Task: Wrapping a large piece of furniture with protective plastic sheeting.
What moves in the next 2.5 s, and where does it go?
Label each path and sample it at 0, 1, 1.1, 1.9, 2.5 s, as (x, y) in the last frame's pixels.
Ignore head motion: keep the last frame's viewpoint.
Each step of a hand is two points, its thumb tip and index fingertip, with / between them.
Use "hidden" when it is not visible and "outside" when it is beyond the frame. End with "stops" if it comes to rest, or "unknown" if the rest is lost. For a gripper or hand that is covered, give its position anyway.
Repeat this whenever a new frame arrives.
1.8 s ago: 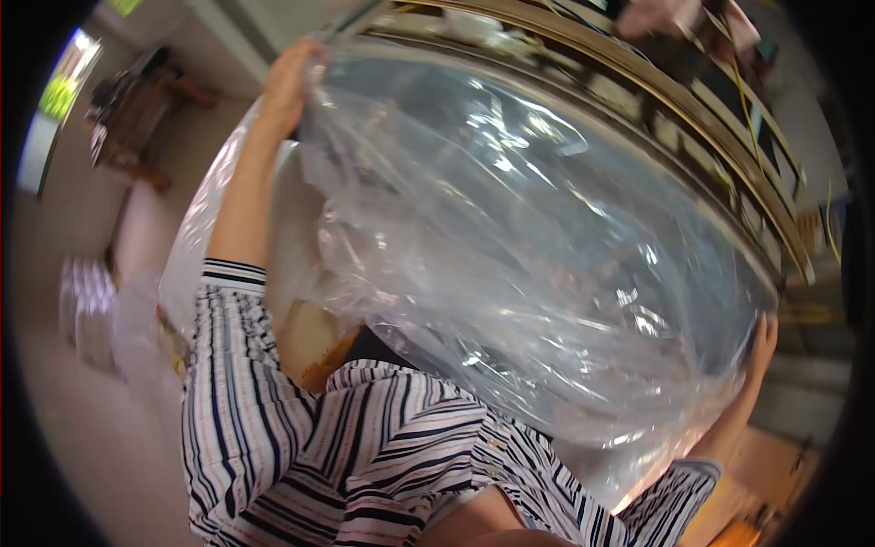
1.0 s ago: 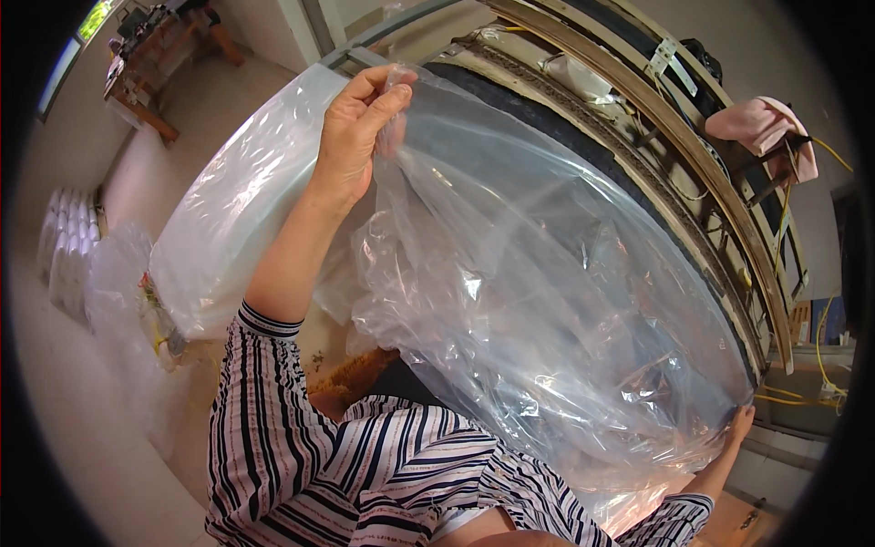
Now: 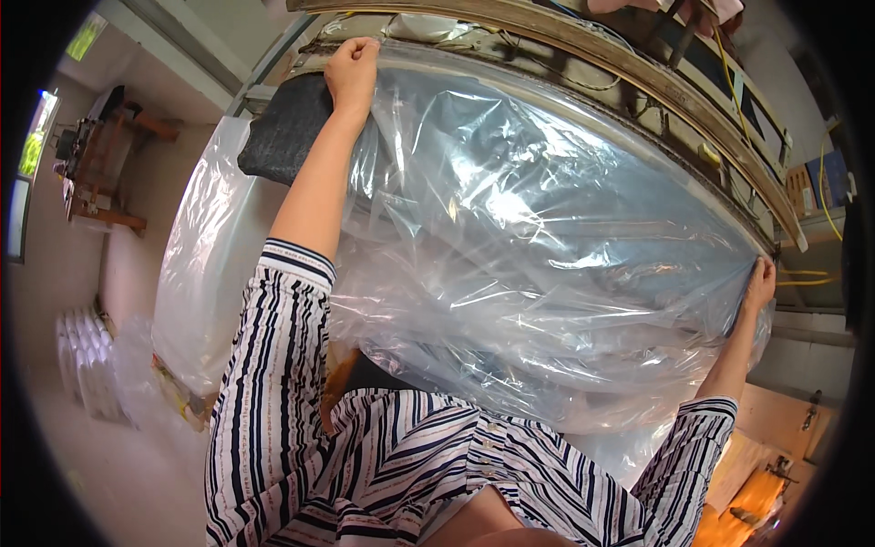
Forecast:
clear plastic sheet: (526, 253) (517, 240) (515, 237) (567, 303) (559, 312)
left hand: (374, 45)/(370, 46) (336, 47)/(345, 51) (326, 46)/(335, 51) (385, 38)/(387, 22) (409, 129)/(412, 122)
right hand: (763, 258)/(760, 256) (770, 248)/(771, 257) (773, 251)/(774, 259) (677, 262)/(675, 273) (654, 328)/(652, 331)

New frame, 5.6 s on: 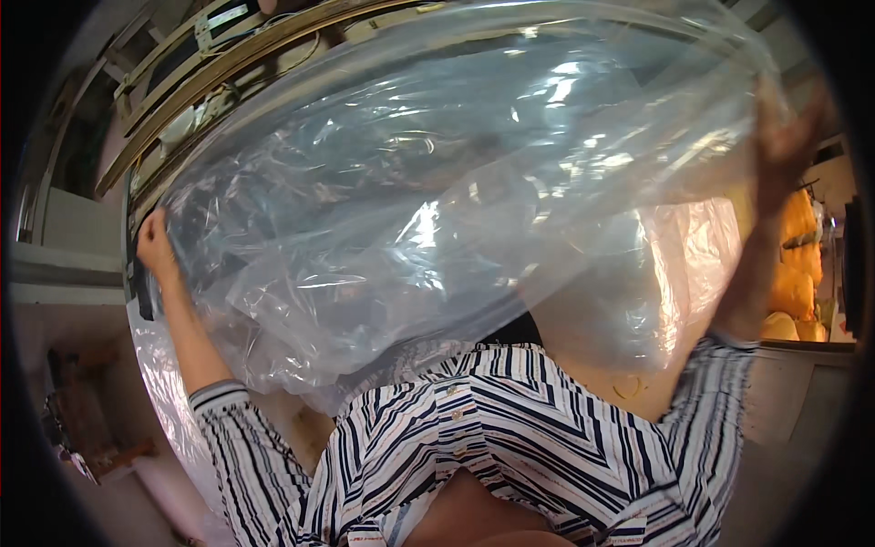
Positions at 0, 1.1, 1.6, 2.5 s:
clear plastic sheet: (424, 205) (444, 215) (432, 232) (392, 210)
left hand: (156, 217)/(155, 218) (122, 294)/(120, 295) (112, 374)/(113, 366) (114, 222)/(115, 219)
right hand: (744, 90)/(778, 73) (606, 80)/(603, 85) (549, 62)/(549, 60) (597, 16)/(598, 18)

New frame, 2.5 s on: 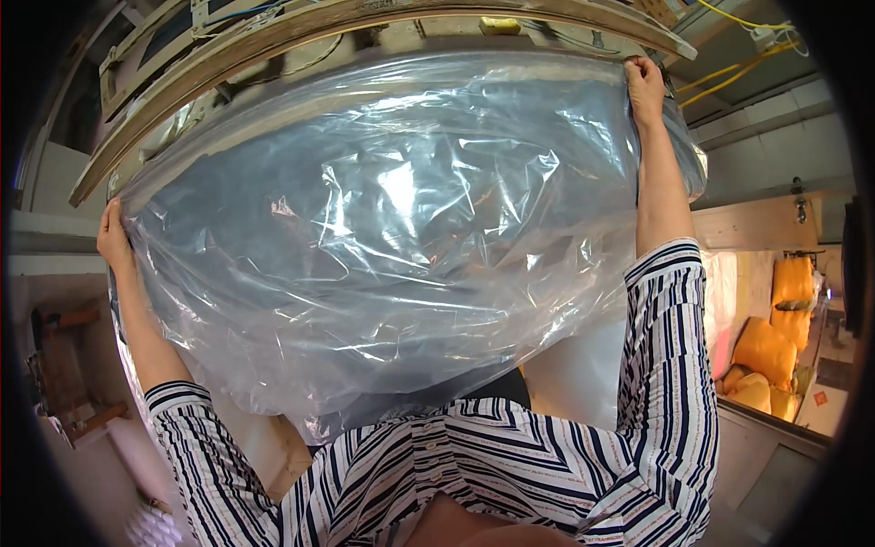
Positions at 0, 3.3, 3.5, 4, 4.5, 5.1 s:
clear plastic sheet: (390, 239) (469, 213) (455, 223) (436, 244) (372, 245) (371, 243)
left hand: (114, 204)/(115, 200) (459, 93)/(455, 106) (218, 188)/(223, 189) (126, 281)/(131, 288) (143, 273)/(147, 285) (141, 196)/(139, 202)
right hand: (627, 61)/(628, 62) (594, 103)/(611, 78) (605, 144)/(633, 129) (661, 160)/(659, 145) (637, 116)/(643, 101) (473, 302)/(456, 288)

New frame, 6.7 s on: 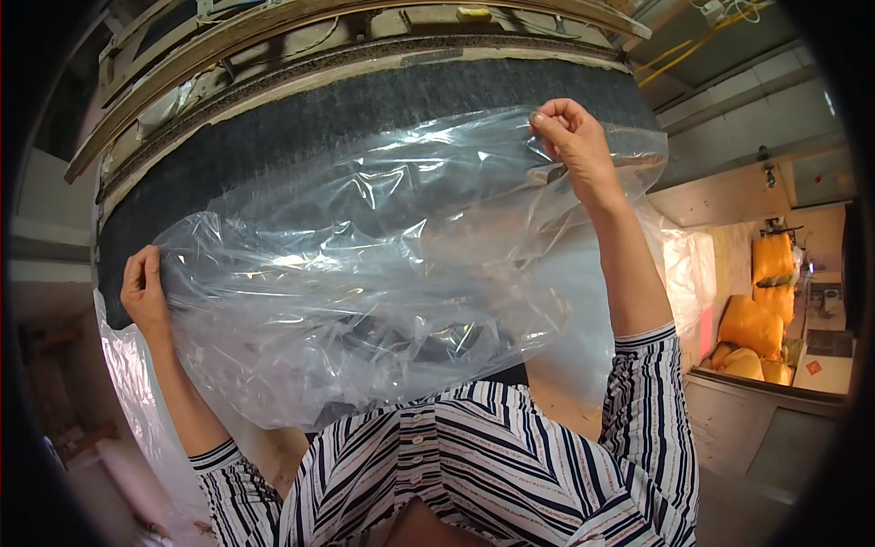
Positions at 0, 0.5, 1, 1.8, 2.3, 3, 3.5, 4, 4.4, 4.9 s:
clear plastic sheet: (390, 267) (377, 278) (364, 282) (357, 217) (364, 225) (343, 233) (373, 258) (393, 264) (422, 262) (281, 332)
left hand: (151, 253)/(152, 252) (127, 321)/(129, 315) (139, 337)/(143, 328) (163, 142)/(161, 142) (155, 152)/(151, 168) (107, 195)/(108, 190) (127, 352)/(118, 347) (459, 103)/(486, 84) (447, 119)/(447, 121) (112, 267)/(118, 269)
right hand: (538, 117)/(542, 119) (515, 125)/(524, 123) (493, 114)/(498, 103) (524, 42)/(527, 44) (529, 45)/(546, 48) (538, 53)/(538, 57) (465, 124)/(469, 116) (466, 147)/(476, 114) (540, 140)/(542, 124) (464, 234)/(458, 227)

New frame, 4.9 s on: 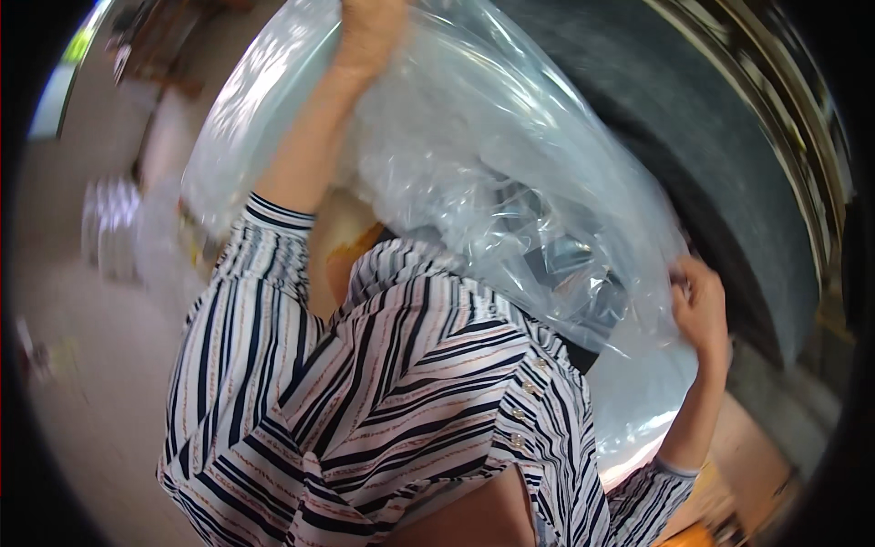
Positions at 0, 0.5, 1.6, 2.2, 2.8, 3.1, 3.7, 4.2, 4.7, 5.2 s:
clear plastic sheet: (513, 185) (519, 174) (653, 249) (666, 188) (561, 123) (675, 112) (707, 111) (741, 221) (806, 248) (745, 252)
left hand: outside outside outside/(255, 0) outside outside outside outside outside outside outside
right hand: (681, 288)/(680, 278) (724, 308)/(733, 290) (811, 332)/(813, 335) (808, 315)/(810, 309) (609, 304)/(617, 249) (777, 298)/(776, 274) (812, 298)/(822, 292) unknown

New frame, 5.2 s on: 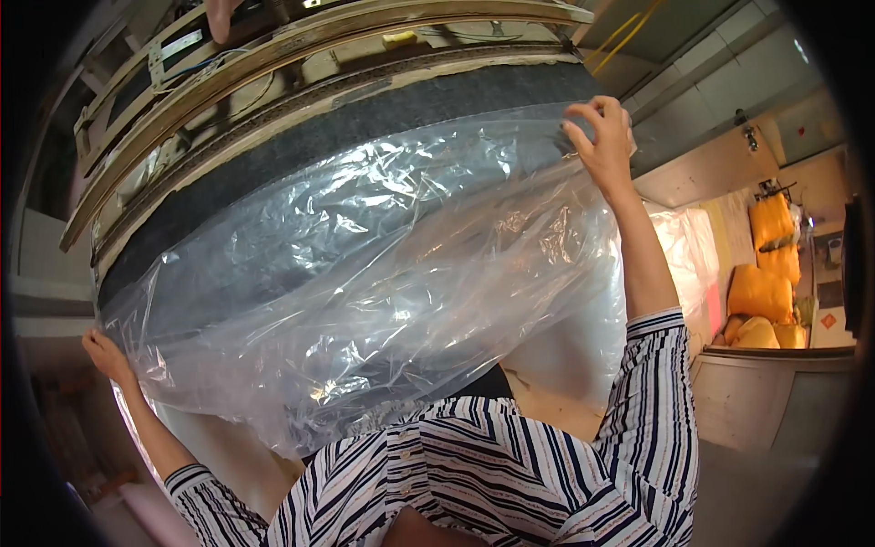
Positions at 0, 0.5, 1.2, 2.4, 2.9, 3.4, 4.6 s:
clear plastic sheet: (376, 273) (377, 278) (317, 274) (311, 271) (374, 252) (399, 287) (383, 263)
left hand: (93, 331)/(90, 331) (76, 387)/(76, 377) (99, 292)/(102, 287) (92, 286)/(94, 283) (89, 357)/(92, 356) (71, 367)/(62, 364) (246, 252)/(242, 253)
right hand: (576, 123)/(584, 97) (524, 109)/(529, 105) (572, 48)/(572, 45) (591, 52)/(598, 57) (637, 102)/(630, 104) (565, 271)/(594, 239) (497, 77)/(499, 71)

